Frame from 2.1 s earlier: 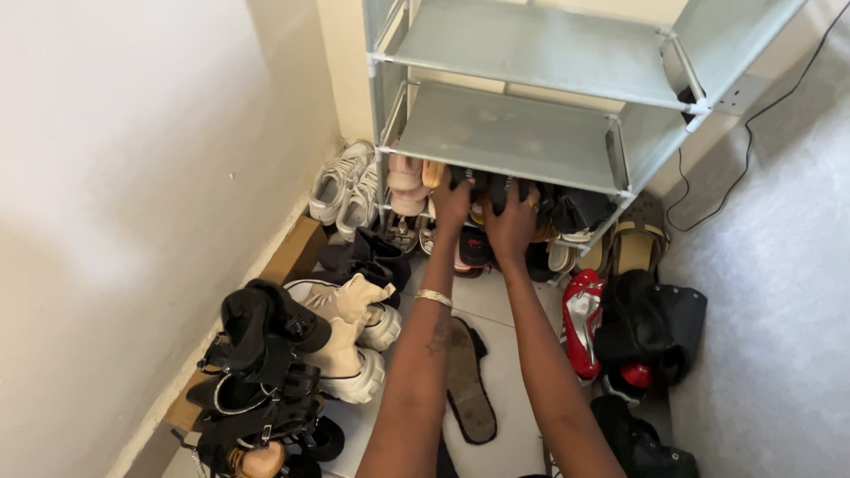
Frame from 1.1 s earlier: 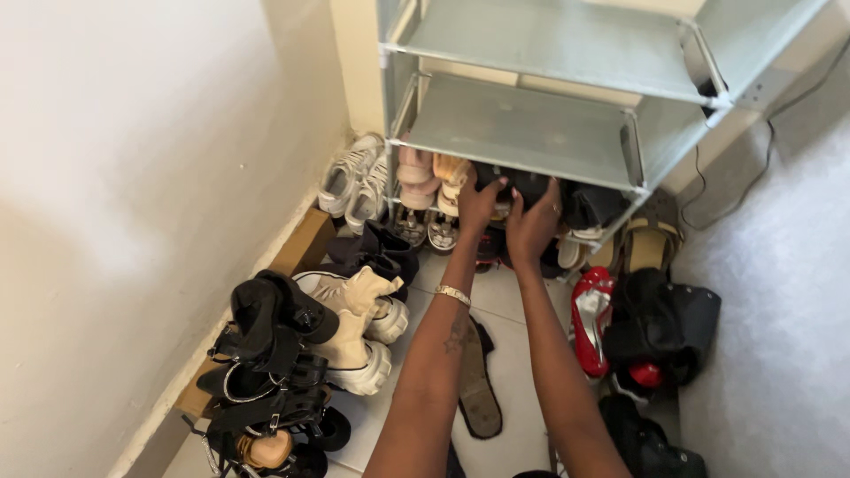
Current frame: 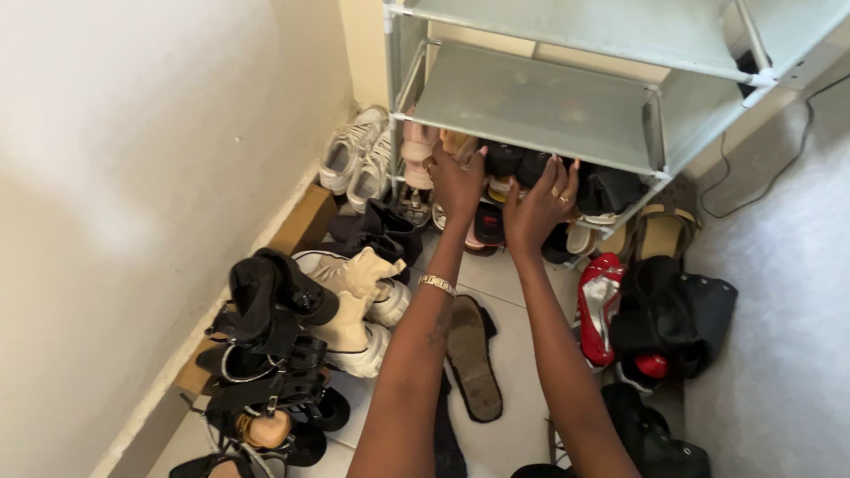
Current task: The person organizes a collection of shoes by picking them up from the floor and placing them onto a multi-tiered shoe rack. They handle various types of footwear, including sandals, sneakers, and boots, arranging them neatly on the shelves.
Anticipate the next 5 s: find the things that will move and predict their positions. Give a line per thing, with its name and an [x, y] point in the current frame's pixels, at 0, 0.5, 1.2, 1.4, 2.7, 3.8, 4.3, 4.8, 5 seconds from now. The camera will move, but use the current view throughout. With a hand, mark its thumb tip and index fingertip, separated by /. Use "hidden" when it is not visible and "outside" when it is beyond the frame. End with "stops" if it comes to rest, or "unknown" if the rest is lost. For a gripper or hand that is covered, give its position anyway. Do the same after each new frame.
black ballet flat: [303, 289] [303, 289] [303, 289] [282, 284] [439, 223] [413, 134] [404, 129] [403, 131] [408, 126]
black ballet flat: [254, 293] [248, 299] [239, 308] [227, 311] [273, 262] [279, 240] [277, 243] [279, 232] [280, 230]
left hand: [485, 152]/[441, 143] [259, 253]/[256, 246] [265, 327]/[242, 320] [254, 334]/[230, 328] [286, 295]/[252, 291] [289, 300]/[268, 282] [292, 296]/[272, 283] [296, 286]/[274, 272] [293, 282]/[273, 267]
right hand: [512, 182]/[552, 163] [454, 312]/[424, 270] [265, 265]/[267, 229] [289, 322]/[290, 276] [428, 281]/[445, 246] [397, 161]/[425, 140] [389, 147]/[416, 131] [382, 155]/[415, 135] [391, 148]/[424, 152]

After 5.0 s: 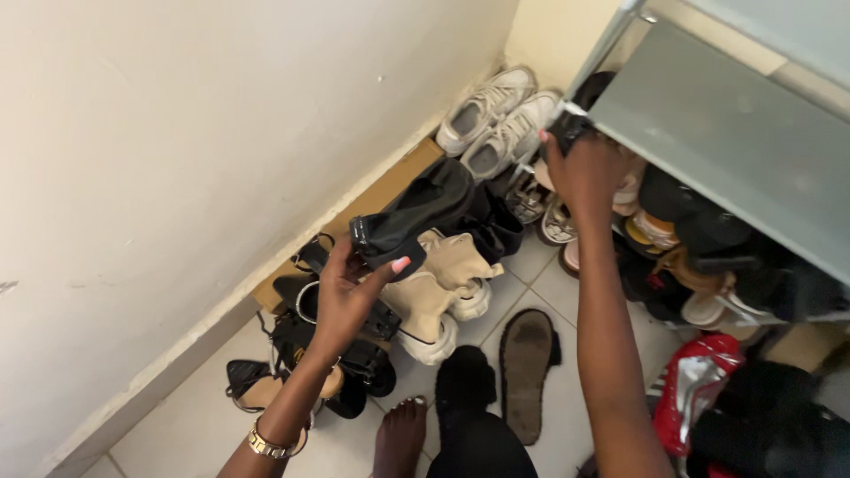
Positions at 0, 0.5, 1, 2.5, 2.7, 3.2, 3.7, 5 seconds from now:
black ballet flat: [576, 121] [561, 143] [562, 148] [565, 143] [569, 142] [579, 140] [571, 130] [584, 142]
black ballet flat: [413, 214] [410, 210] [406, 210] [384, 214] [385, 212] [368, 209] [382, 211] [615, 196]
left hand: [398, 266]/[382, 239] [397, 262]/[382, 238] [394, 255]/[381, 231] [376, 257]/[359, 233] [377, 257]/[361, 235] [362, 258]/[345, 236] [374, 259]/[357, 235] [618, 222]/[606, 188]
right hand: [546, 140]/[579, 157] [568, 136]/[571, 126] [569, 136]/[598, 118] [544, 164]/[572, 133] [544, 160]/[583, 135] [556, 165]/[608, 145] [545, 157]/[599, 130] [659, 231]/[689, 215]

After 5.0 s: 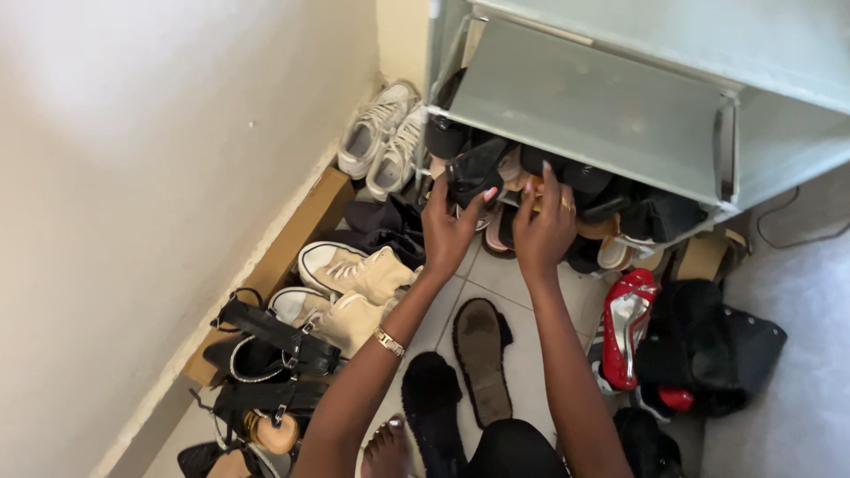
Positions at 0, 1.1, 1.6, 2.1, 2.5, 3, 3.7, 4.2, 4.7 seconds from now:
black ballet flat: [475, 170] [490, 154] [494, 156] [495, 157] [498, 154] [490, 151] [471, 164] [472, 163] [474, 155]
left hand: [486, 192]/[466, 165] [502, 171]/[477, 137] [487, 150]/[470, 136] [481, 139]/[481, 141] [493, 147]/[487, 133] [481, 156]/[470, 151] [448, 184]/[457, 176] [465, 171]/[476, 182] [459, 174]/[472, 174]
right hand: [529, 188]/[547, 166] [539, 179]/[541, 162] [536, 184]/[541, 165] [535, 184]/[541, 163] [537, 185]/[543, 163] [525, 185]/[540, 162] [477, 179]/[469, 147] [476, 183]/[481, 131] [479, 172]/[474, 137]

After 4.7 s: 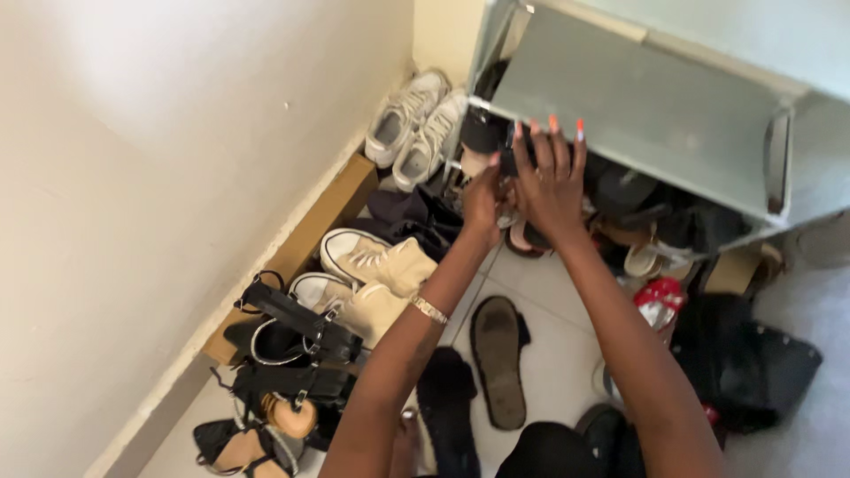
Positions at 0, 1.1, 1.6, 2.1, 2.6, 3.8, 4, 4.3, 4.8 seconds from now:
black ballet flat: [513, 153] [531, 156] [530, 155] [534, 151] stops
left hand: [493, 171]/[505, 172] [506, 173]/[525, 146] [510, 172]/[523, 131] [516, 169]/[523, 131] [516, 172]/[529, 142] [519, 181]/[511, 149] [531, 193]/[529, 169] [591, 161]/[557, 142] [597, 163]/[563, 150]
right hand: [515, 170]/[516, 134] [521, 180]/[539, 189] [518, 186]/[553, 152] [521, 178]/[558, 145] [518, 192]/[536, 188] [525, 191]/[543, 165] [578, 213]/[622, 200] [583, 189]/[663, 175] [586, 192]/[661, 173]

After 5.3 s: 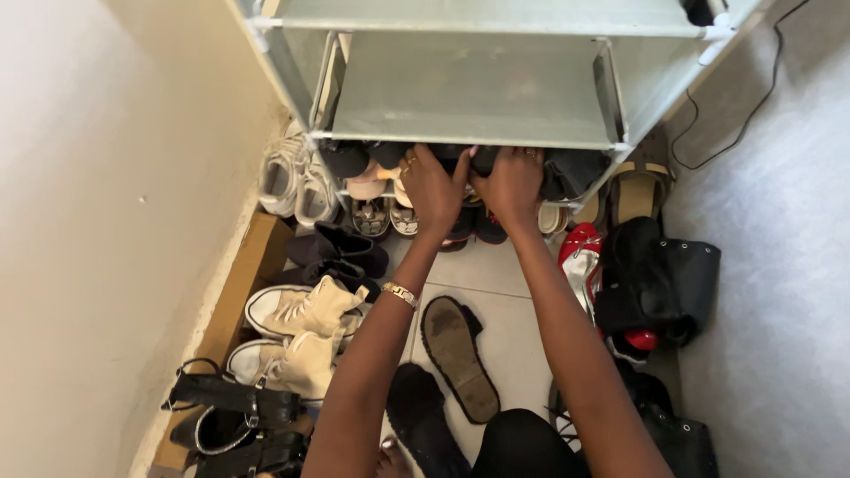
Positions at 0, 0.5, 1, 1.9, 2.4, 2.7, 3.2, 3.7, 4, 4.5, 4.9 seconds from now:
black strappy high heel: [246, 458] [246, 458] [246, 458] [246, 458] [246, 458] [246, 458] [246, 458] outside [228, 476] outside [227, 477]
black strappy high heel: [232, 410] [232, 410] [232, 410] [232, 410] [232, 410] [237, 405] [232, 412] [215, 426] [229, 409] [217, 424] [249, 383]
left hand: [470, 151]/[428, 148] [405, 195]/[393, 178] [454, 183]/[430, 152] [316, 302]/[291, 293] [205, 430]/[168, 434] [244, 446]/[216, 455] outside [322, 440]/[246, 452] [261, 471]/outside outside [253, 460]/[184, 469]
right hand: [469, 161]/[508, 133] [473, 183]/[512, 147] [541, 174]/[606, 158] [452, 215]/[485, 179] [335, 295]/[330, 254] [293, 426]/[278, 365] [278, 428]/[252, 375] [278, 437]/[248, 408] [287, 406]/[263, 371] [296, 450]/[252, 403] [466, 301]/[461, 288]

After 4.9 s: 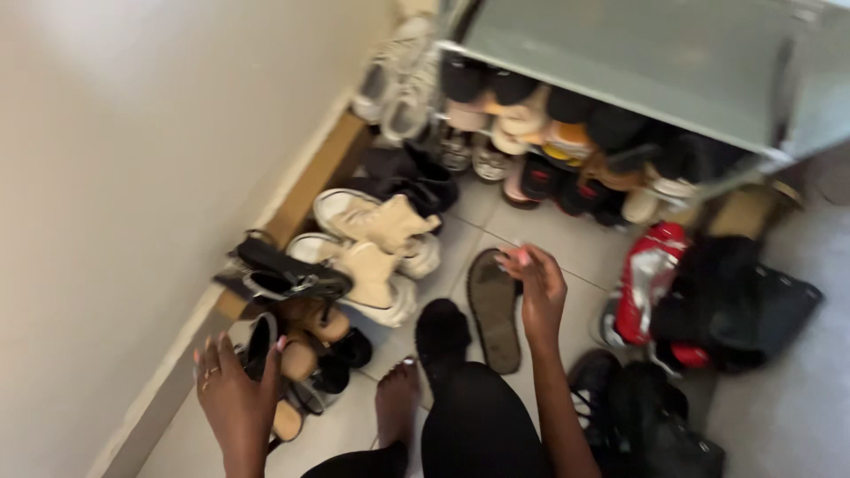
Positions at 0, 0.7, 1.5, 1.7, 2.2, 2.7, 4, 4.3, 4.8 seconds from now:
black strappy high heel: [256, 345] [246, 372] hidden hidden hidden hidden hidden hidden hidden
black fuzzy slipper: [442, 339] [459, 352] [499, 292] [516, 308] stops
black fuzzy slipper with brown sole: [495, 311] [502, 296] [556, 286] [558, 301] stops
black leather ankle boot: [732, 305] [732, 305] [732, 305] [732, 305] [742, 308] [810, 319] [762, 78] [752, 62] [737, 42]
left hand: [286, 339]/[227, 327] [454, 340]/[449, 302] [507, 264]/[504, 240] [570, 299]/[582, 254] [714, 308]/[712, 269] [812, 289]/[790, 261] [754, 35]/[711, 71] [839, 51]/outside [783, 22]/outside
right hand: [523, 260]/[519, 247] [499, 341]/[522, 329] [533, 340]/[528, 331] [645, 439]/[643, 423] [732, 314]/[783, 344] outside [735, 91]/[822, 80] [719, 69]/[785, 46] [758, 250]/[839, 217]

